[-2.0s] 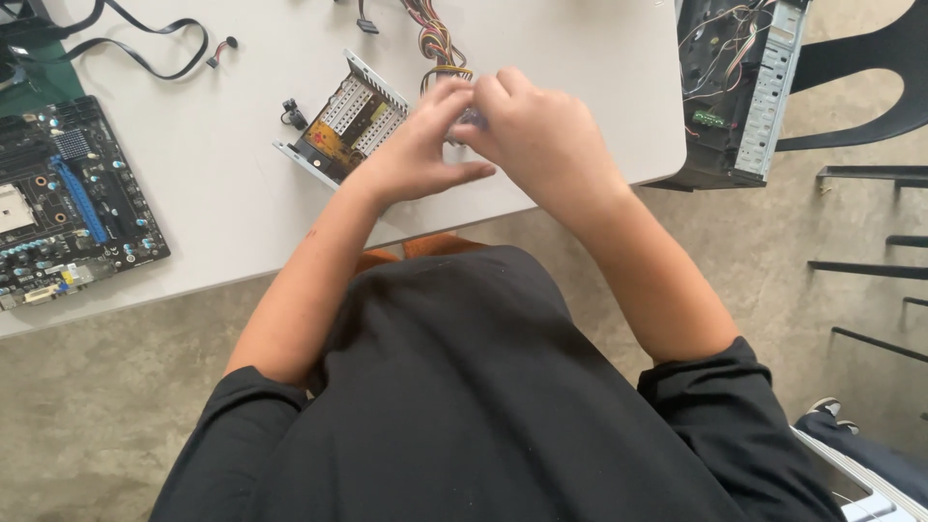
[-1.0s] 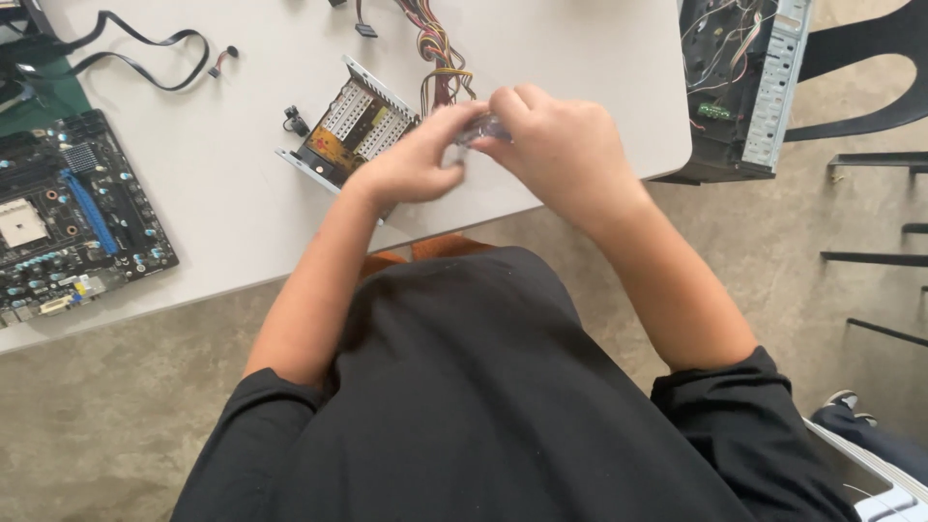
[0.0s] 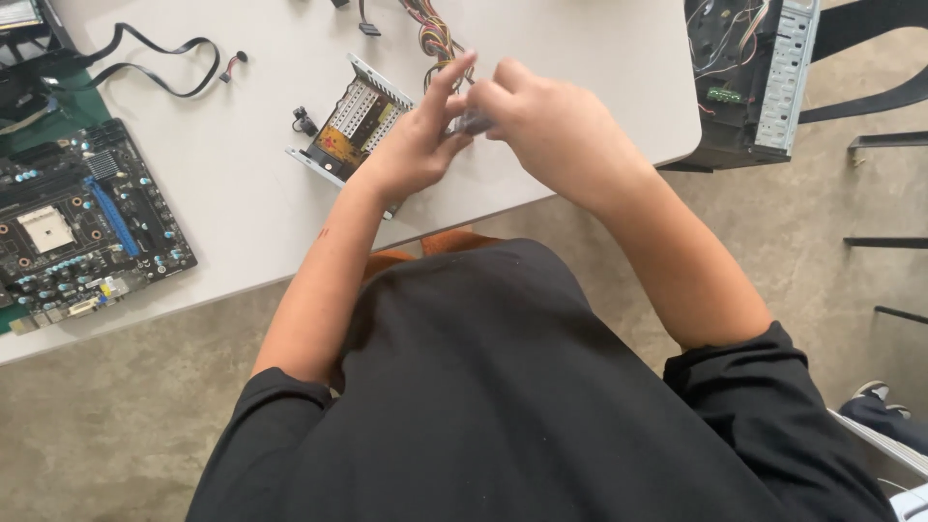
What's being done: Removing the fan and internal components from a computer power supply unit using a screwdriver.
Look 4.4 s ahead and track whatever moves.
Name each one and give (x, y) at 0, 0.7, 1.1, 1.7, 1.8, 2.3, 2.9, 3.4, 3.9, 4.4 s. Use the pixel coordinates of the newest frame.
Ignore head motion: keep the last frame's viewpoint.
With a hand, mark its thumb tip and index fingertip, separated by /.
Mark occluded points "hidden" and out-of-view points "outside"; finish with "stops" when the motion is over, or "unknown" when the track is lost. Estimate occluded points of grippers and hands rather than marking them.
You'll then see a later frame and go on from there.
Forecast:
clear-handled screwdriver: (473, 122) (449, 119) (450, 99) (432, 129) (418, 121) (332, 192) (303, 195) (292, 181) (275, 138) (392, 182)
open power supply unit with cables: (365, 126) (358, 134) (360, 104) (369, 105) stops
left hand: (464, 139)/(472, 56) (463, 140)/(440, 75) (438, 127)/(440, 87) (102, 252)/(91, 235) (20, 253)/(9, 239) outside outside outside outside outside
right hand: (502, 124)/(491, 112) (465, 126)/(465, 97) (440, 118)/(455, 91) (471, 68)/(496, 40) (471, 54)/(484, 38) (374, 154)/(360, 156) (336, 153)/(339, 156) (337, 148)/(325, 148) (339, 121)/(304, 101) (483, 194)/(450, 169)

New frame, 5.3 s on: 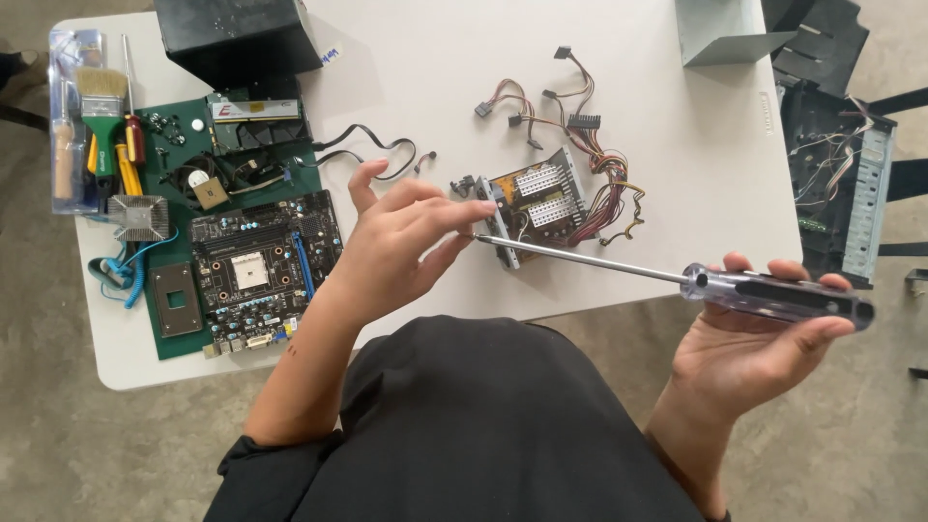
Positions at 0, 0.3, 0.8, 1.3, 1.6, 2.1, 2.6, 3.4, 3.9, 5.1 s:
clear-handled screwdriver: (696, 281) (690, 281) (673, 192) (571, 158) (564, 152) (536, 126) (539, 120) (533, 142) (525, 152) (528, 151)
open power supply unit with cables: (534, 204) (534, 204) (534, 204) (528, 203) (528, 199) (563, 193) stops
left hand: (471, 222)/(486, 212) (464, 219)/(487, 209) (483, 222)/(475, 183) (486, 245)/(492, 208) (483, 240)/(489, 209) (520, 145)/(519, 136) (543, 141)/(547, 113) (540, 150)/(550, 118) (522, 165)/(541, 107) (539, 154)/(542, 126)
right hand: (844, 327)/(829, 280) (840, 327)/(833, 277) (751, 211)/(771, 189) (570, 164)/(594, 141) (554, 160)/(578, 137) (525, 122)/(548, 109) (515, 110)/(563, 125) (574, 149)/(540, 135) (530, 160)/(530, 113) (516, 173)/(520, 118)

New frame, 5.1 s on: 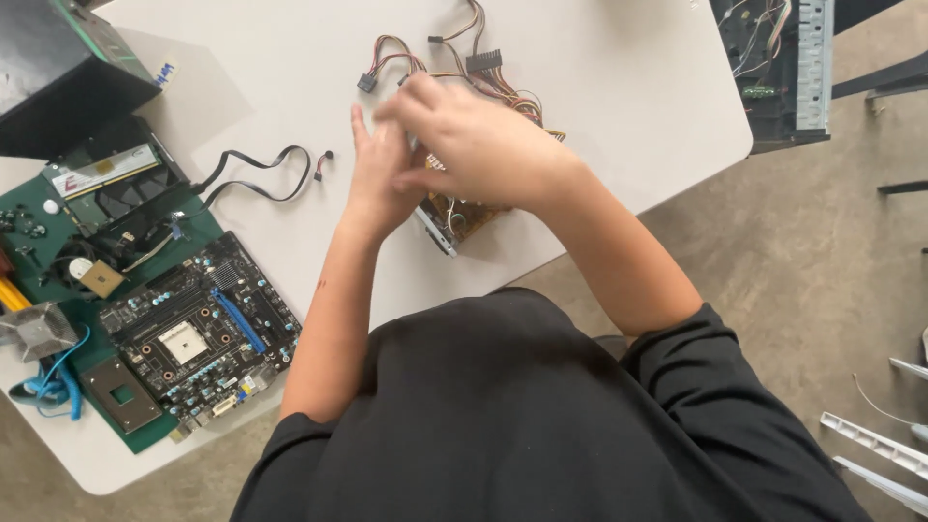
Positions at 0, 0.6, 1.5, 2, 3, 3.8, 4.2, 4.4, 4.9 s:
clear-handled screwdriver: (410, 145) (404, 141) (393, 144) (413, 140) (339, 258) (328, 267) stops
open power supply unit with cables: (457, 207) (457, 207) (457, 207) (448, 194) (455, 184) stops
small black plastic cable clip: (371, 176) (371, 176) (371, 176) (371, 176) (371, 176) (371, 176) (377, 197) (385, 230) (499, 192)
left hand: (429, 137)/(423, 102) (406, 153)/(412, 117) (404, 159)/(397, 140) (431, 224)/(404, 156) (342, 252)/(349, 243) (355, 207)/(338, 175) (375, 205)/(368, 197) (377, 236)/(369, 230) (488, 198)/(488, 189)
right hand: (398, 186)/(380, 119) (428, 146)/(415, 121) (377, 180)/(401, 119) (411, 149)/(414, 104) (412, 332)/(393, 298) (548, 283)/(546, 259) (543, 208)/(544, 192) (513, 161)/(523, 167) (510, 186)/(513, 173)

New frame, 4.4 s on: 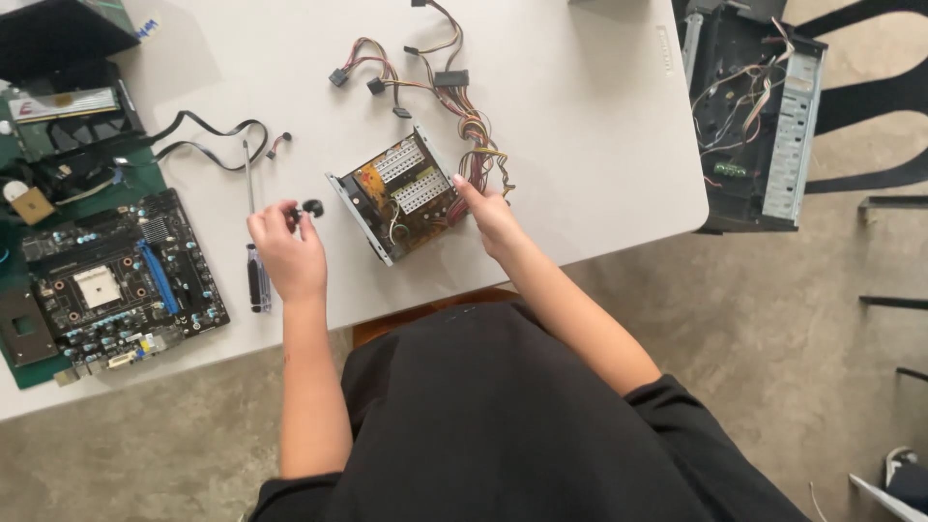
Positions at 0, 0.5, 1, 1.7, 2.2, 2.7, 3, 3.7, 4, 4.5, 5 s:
small black plastic cable clip: (306, 212) (423, 199) (436, 215) (454, 208) (456, 209) (461, 214) (461, 202) (461, 192) (469, 204) stops
left hand: (303, 218)/(293, 209) (416, 204)/(415, 194) (427, 216)/(432, 205) (448, 206)/(454, 197) (460, 212)/(465, 193) (449, 205)/(464, 199) (448, 193)/(460, 189) (458, 188)/(466, 177) (465, 201)/(475, 188) (457, 201)/(480, 186) (439, 207)/(467, 150)
right hand: (453, 175)/(472, 186) (445, 198)/(456, 188) (446, 242)/(444, 220) (455, 227)/(452, 219) (447, 226)/(449, 217) (471, 225)/(471, 211) (471, 227)/(475, 223) (465, 215)/(463, 203) (491, 223)/(482, 215) (468, 230)/(470, 227) (474, 231)/(474, 227)

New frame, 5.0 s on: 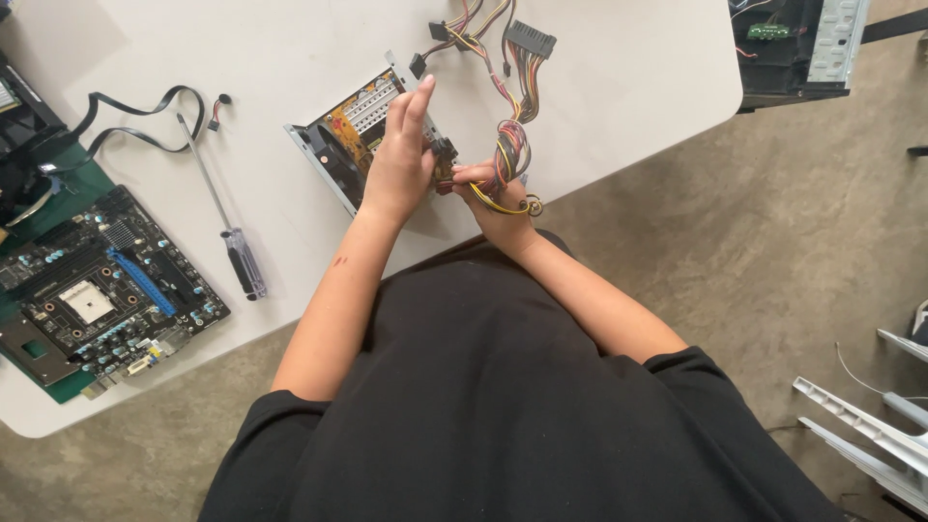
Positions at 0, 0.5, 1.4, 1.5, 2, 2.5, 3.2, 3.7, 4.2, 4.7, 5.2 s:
left hand: (415, 157)/(432, 83) (436, 152)/(439, 138) (445, 172)/(432, 123) (445, 172)/(437, 121) (423, 173)/(428, 129) (444, 185)/(440, 151) (440, 171)/(434, 153) (437, 166)/(435, 158) (439, 167)/(437, 153) (434, 160)/(435, 157) (441, 165)/(435, 157)
right hand: (459, 183)/(458, 179) (455, 185)/(455, 175) (457, 189)/(450, 178) (455, 190)/(448, 180) (452, 184)/(447, 159) (436, 155)/(443, 146) (435, 144)/(448, 135) (449, 158)/(457, 141) (453, 153)/(455, 143) (443, 159)/(445, 132) (447, 149)/(446, 123)

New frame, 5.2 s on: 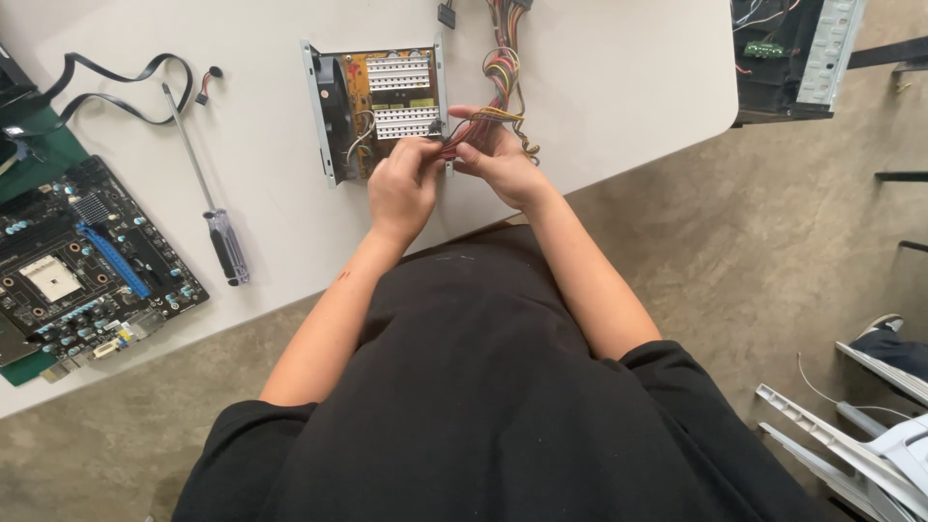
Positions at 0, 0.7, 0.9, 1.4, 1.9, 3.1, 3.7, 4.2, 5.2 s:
right hand: (451, 144)/(451, 117) (460, 135)/(459, 136) (462, 133)/(459, 142) (460, 124)/(462, 134) (448, 141)/(454, 130) (458, 143)/(455, 138) (457, 145)/(455, 140) (459, 146)/(455, 141) (455, 138)/(450, 132)

